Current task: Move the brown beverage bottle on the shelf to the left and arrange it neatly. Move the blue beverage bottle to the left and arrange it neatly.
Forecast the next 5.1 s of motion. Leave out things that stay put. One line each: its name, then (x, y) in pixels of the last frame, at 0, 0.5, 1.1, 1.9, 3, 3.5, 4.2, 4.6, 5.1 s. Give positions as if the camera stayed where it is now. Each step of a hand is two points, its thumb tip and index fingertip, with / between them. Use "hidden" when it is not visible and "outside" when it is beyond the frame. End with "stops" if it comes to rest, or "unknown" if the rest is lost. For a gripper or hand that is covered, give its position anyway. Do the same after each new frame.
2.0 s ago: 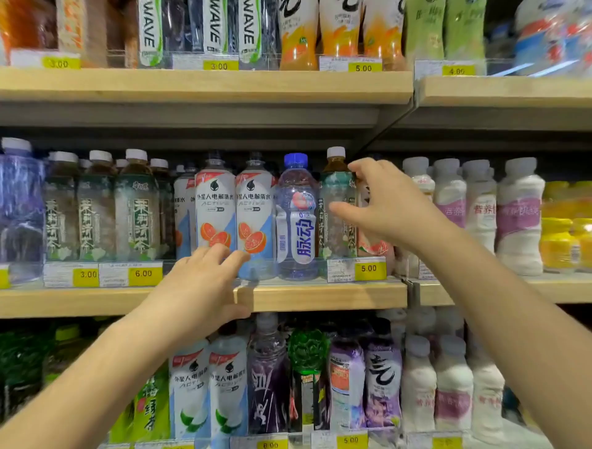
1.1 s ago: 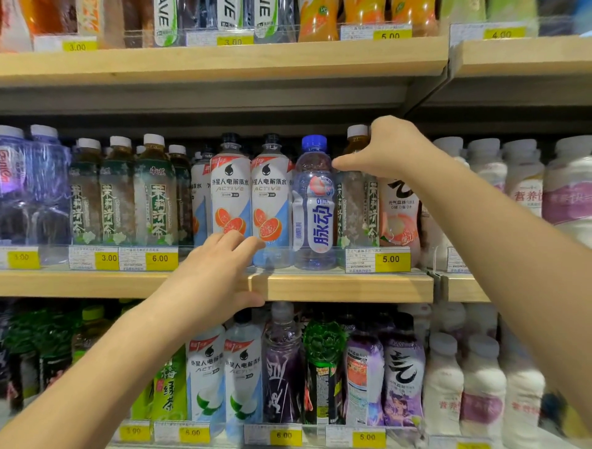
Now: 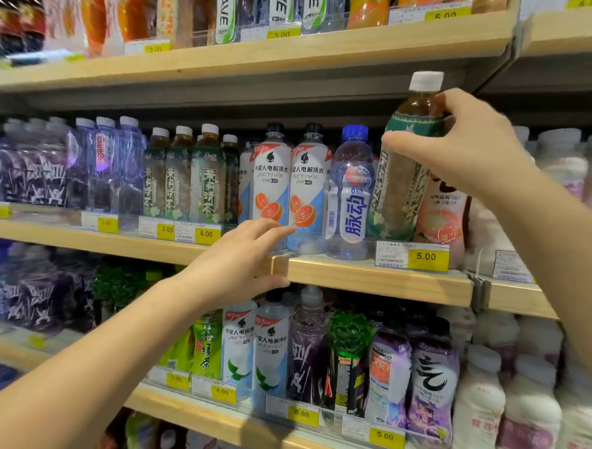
brown tea bottle with green label and white cap: (406, 164) (283, 150) (202, 148) (223, 177) (232, 183) stops
left hand: (290, 280)/(295, 220) (211, 271)/(219, 218) (151, 260)/(163, 214) (151, 260)/(163, 212) (156, 259)/(167, 214) (225, 276)/(234, 226) (307, 287)/(310, 225) stops
right hand: (389, 131)/(415, 107) (259, 105)/(296, 96) (183, 112)/(221, 102) (199, 150)/(232, 138) (212, 155)/(243, 141) (285, 159)/(314, 130) (341, 165)/(374, 153) (328, 177)/(362, 168) (334, 177)/(367, 163)

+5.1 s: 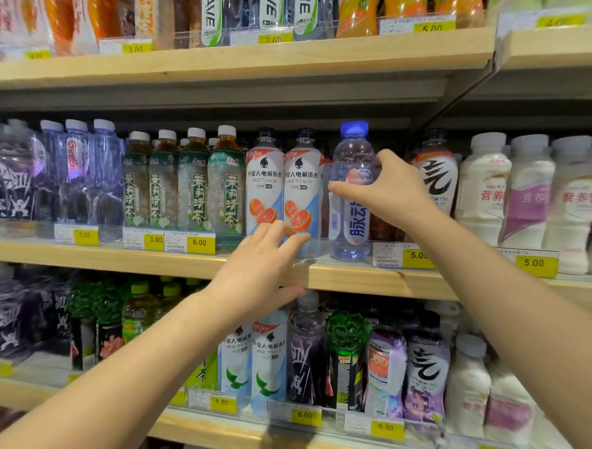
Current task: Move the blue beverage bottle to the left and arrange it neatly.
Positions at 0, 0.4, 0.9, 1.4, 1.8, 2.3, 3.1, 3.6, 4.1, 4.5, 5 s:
blue drink bottle with blue cap: (353, 193) (350, 158) (250, 170) (98, 181) (31, 182) outside outside outside outside outside outside
left hand: (306, 288)/(310, 229) (257, 283)/(263, 231) (169, 287)/(178, 247) (57, 280)/(68, 250) outside/(10, 250) outside outside outside stops
right hand: (331, 182)/(361, 167) (329, 149)/(360, 126) (226, 162)/(258, 145) (60, 167)/(120, 159) outside/(56, 161) outside/(2, 156) outside outside outside outside outside

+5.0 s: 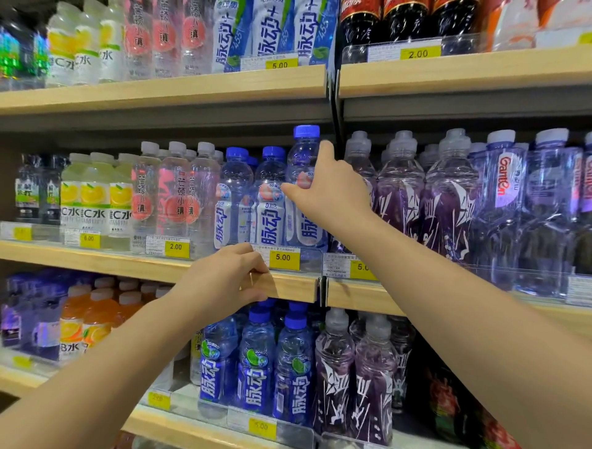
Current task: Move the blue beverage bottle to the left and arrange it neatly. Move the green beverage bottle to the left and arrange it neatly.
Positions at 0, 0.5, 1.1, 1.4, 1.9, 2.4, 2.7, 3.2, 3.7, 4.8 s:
blue drink bottle with blue cap: (304, 193) (304, 207) (309, 209) stops
left hand: (270, 291)/(269, 265) (271, 291)/(270, 265) (271, 293)/(270, 269) (275, 300)/(273, 274) (457, 371)/(432, 321) outside unknown
right hand: (284, 181)/(323, 147) (286, 196)/(318, 169) (299, 200)/(318, 170) (340, 229)/(348, 205) (545, 389)/(522, 332) outside unknown

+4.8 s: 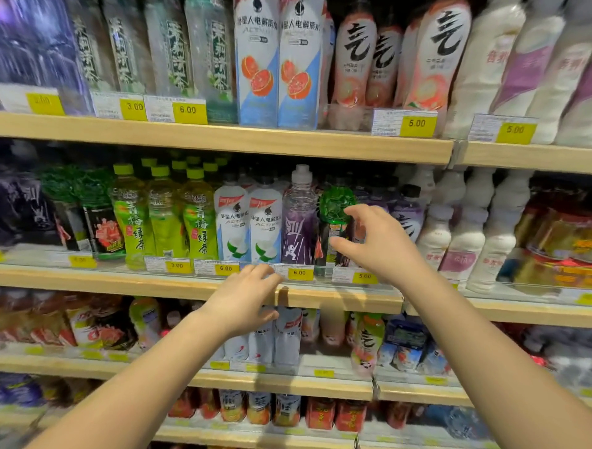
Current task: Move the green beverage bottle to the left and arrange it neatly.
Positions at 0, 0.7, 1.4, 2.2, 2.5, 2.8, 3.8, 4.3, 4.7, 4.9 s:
green bottle with black cap and label: (334, 227) (334, 227) (331, 226) (313, 215) (243, 223) (158, 237) (16, 214) outside (9, 198) (33, 203)
left hand: (281, 310)/(287, 274) (283, 296)/(284, 290) (278, 299)/(284, 288) (225, 306)/(246, 283) (151, 306)/(179, 276) (93, 303)/(116, 271) outside/(10, 268) outside/(2, 269) outside/(2, 267) outside/(0, 266)
right hand: (330, 236)/(346, 206) (320, 211)/(345, 210) (318, 224)/(345, 201) (298, 220)/(318, 171) (221, 220)/(246, 180) (123, 229)/(153, 180) outside outside outside outside/(30, 161)

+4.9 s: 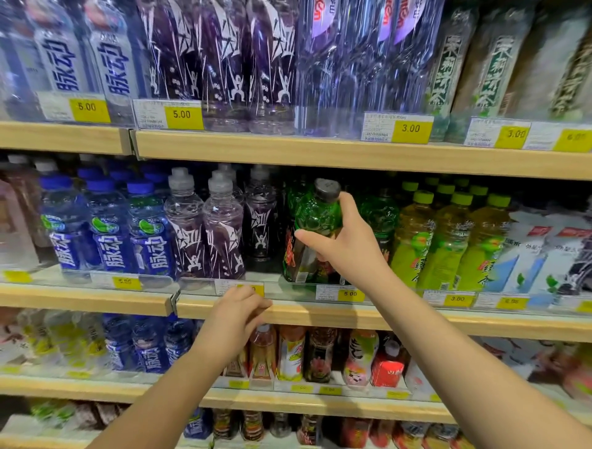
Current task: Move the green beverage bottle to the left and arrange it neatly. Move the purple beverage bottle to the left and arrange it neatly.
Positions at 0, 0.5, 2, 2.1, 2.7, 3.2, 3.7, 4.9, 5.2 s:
green bottle with black cap and label: (314, 233) (304, 233) stops
purple drink bottle with white sport cap: (588, 245) (588, 245) (588, 245) (588, 245) (588, 245) (588, 245) (588, 245) (589, 247) outside
left hand: (266, 316)/(271, 302) (266, 315)/(273, 300) (327, 336)/(333, 311) (350, 339)/(354, 312) (457, 351)/(456, 319) (530, 357)/(534, 324) (563, 338)/(549, 328) (553, 336)/(547, 325) (556, 337)/(549, 325)
right hand: (297, 231)/(333, 189) (289, 233)/(320, 207) (407, 299)/(405, 267) (447, 312)/(447, 278) outside outside outside (590, 239)/outside outside

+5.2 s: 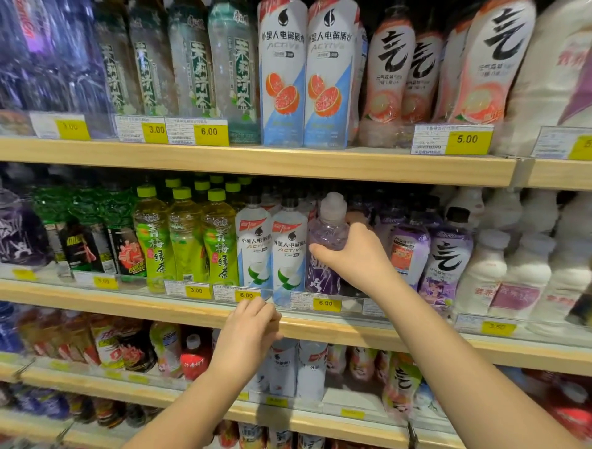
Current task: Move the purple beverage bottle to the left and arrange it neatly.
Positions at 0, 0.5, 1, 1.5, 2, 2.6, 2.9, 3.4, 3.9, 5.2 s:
purple drink bottle with white sport cap: (328, 248) (338, 246) (297, 244) (149, 262) (33, 257) outside outside outside outside (24, 222)
left hand: (283, 334)/(277, 322) (266, 338)/(279, 313) (208, 334)/(219, 306) (119, 330)/(135, 300) (38, 318)/(54, 288) outside/(3, 281) outside outside stops
right hand: (311, 244)/(339, 246) (321, 249)/(341, 226) (278, 245)/(293, 211) (116, 262)/(153, 226) outside/(43, 217) outside outside outside outside (5, 210)/(41, 174)

